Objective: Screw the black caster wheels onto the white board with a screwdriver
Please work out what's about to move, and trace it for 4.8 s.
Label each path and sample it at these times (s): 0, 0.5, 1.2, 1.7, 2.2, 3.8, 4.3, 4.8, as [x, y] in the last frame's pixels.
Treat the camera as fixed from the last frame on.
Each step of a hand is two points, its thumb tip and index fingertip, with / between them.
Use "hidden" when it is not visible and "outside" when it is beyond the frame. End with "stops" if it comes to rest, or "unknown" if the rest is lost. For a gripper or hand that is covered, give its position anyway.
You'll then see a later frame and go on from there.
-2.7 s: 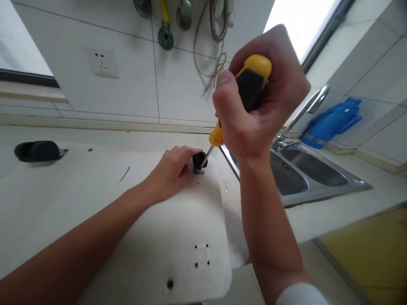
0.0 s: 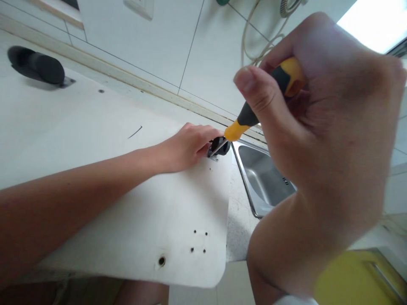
yellow and black screwdriver: [251, 114] [249, 121] [253, 122] [247, 112] [245, 109] [218, 109] [243, 92] [244, 104]
right hand: [247, 74]/[255, 90] [250, 93]/[246, 85] [250, 83]/[229, 75] [250, 73]/[237, 48] unknown

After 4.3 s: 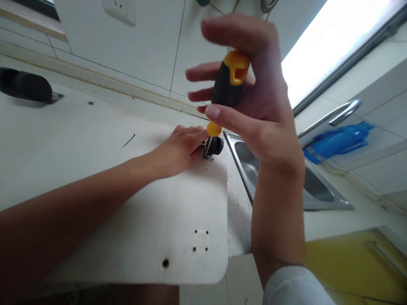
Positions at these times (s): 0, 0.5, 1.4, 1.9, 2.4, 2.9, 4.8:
yellow and black screwdriver: [223, 97] [224, 108] [250, 152] [248, 148] [240, 147] [243, 149] outside
black caster wheel: [214, 146] [214, 147] [213, 146] [216, 145] [216, 146] [216, 145] [215, 154]
left hand: [201, 147]/[214, 144] [199, 146]/[210, 146] [216, 154]/[218, 137] [213, 151]/[220, 138] stops
right hand: [213, 113]/[210, 38] [207, 121]/[206, 90] [288, 117]/[272, 126] [278, 135]/[268, 145] [267, 131]/[258, 143] [270, 134]/[260, 144] outside

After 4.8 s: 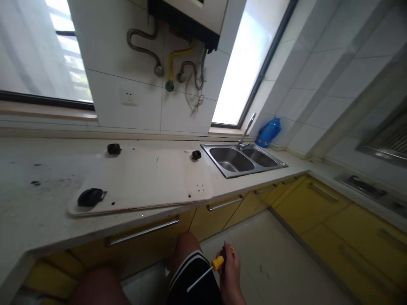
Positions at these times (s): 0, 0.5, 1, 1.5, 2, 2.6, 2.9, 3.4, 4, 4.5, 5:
yellow and black screwdriver: [216, 265] [205, 270] [225, 254] [220, 255] [214, 262] [213, 264] [215, 262] [215, 263] [215, 262] [250, 231] [229, 180]
black caster wheel: hidden [196, 178] [207, 184] [205, 181] [200, 180] stops
right hand: [228, 237]/[224, 250] [221, 252]/[215, 258] [239, 237]/[234, 244] [233, 239]/[229, 244] [228, 243]/[222, 249] [227, 244]/[221, 250] [229, 243]/[222, 250] [227, 243]/[221, 251] [229, 242]/[223, 249] [267, 224]/[264, 228] [229, 171]/[231, 173]

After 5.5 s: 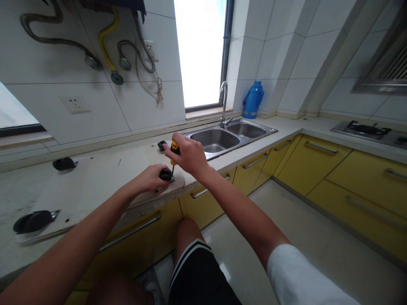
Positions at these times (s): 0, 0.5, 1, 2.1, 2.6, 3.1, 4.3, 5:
yellow and black screwdriver: [174, 158] [166, 155] [164, 155] [163, 155] [169, 156] [171, 157] [182, 161] [201, 157]
left hand: [166, 182]/[167, 179] [129, 173]/[127, 163] outside unknown
right hand: [161, 146]/[171, 147] [153, 141]/[173, 143] [153, 139]/[175, 142] [153, 141]/[169, 143] [161, 140]/[177, 143] [160, 142]/[176, 145] [181, 147]/[190, 154] [218, 145]/[214, 152]

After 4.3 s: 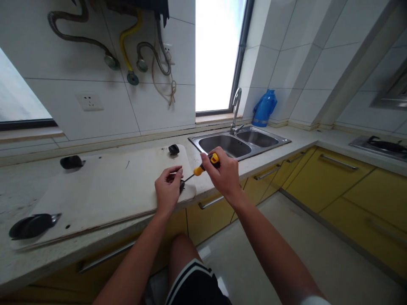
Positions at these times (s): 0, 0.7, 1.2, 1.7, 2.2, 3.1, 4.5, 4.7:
yellow and black screwdriver: [200, 169] [217, 166] [212, 166] [208, 166] [210, 165] [213, 161] stops
small metal screw: hidden [180, 167] [180, 170] [179, 172] [182, 167] [188, 155] [182, 161] [183, 160]
left hand: [182, 169]/[182, 168] [180, 169]/[177, 166] [180, 170]/[178, 169] [179, 171]/[178, 170] [178, 168]/[169, 163] [185, 182]/[183, 178] [177, 188]/[172, 177] [177, 188]/[172, 176]
right hand: [201, 154]/[209, 162] [237, 153]/[231, 161] [231, 153]/[224, 161] [220, 152]/[218, 158] [221, 153]/[219, 162] [225, 154]/[222, 161] [226, 155]/[222, 162] [228, 155]/[226, 162]

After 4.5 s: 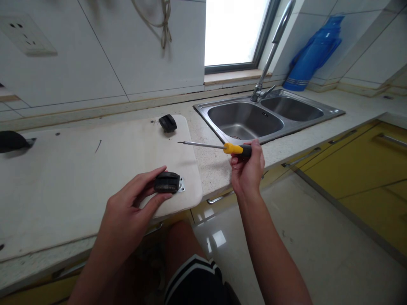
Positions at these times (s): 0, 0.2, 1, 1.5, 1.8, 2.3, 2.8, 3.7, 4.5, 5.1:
yellow and black screwdriver: [229, 148] [232, 149] [230, 161] [229, 160] [230, 159] [215, 157] [178, 159] [169, 150] [177, 144] [185, 149]
small metal screw: [181, 142] [183, 141] [183, 179] [182, 179] [182, 179] [180, 182] [172, 199] hidden hidden hidden
right hand: [257, 137]/[246, 146] [262, 137]/[253, 147] [264, 131]/[260, 142] [266, 122]/[260, 141] [265, 121]/[259, 139] [222, 118]/[235, 129] [151, 134]/[183, 128] [139, 135]/[164, 114] [167, 132]/[181, 110] [174, 141]/[186, 122]

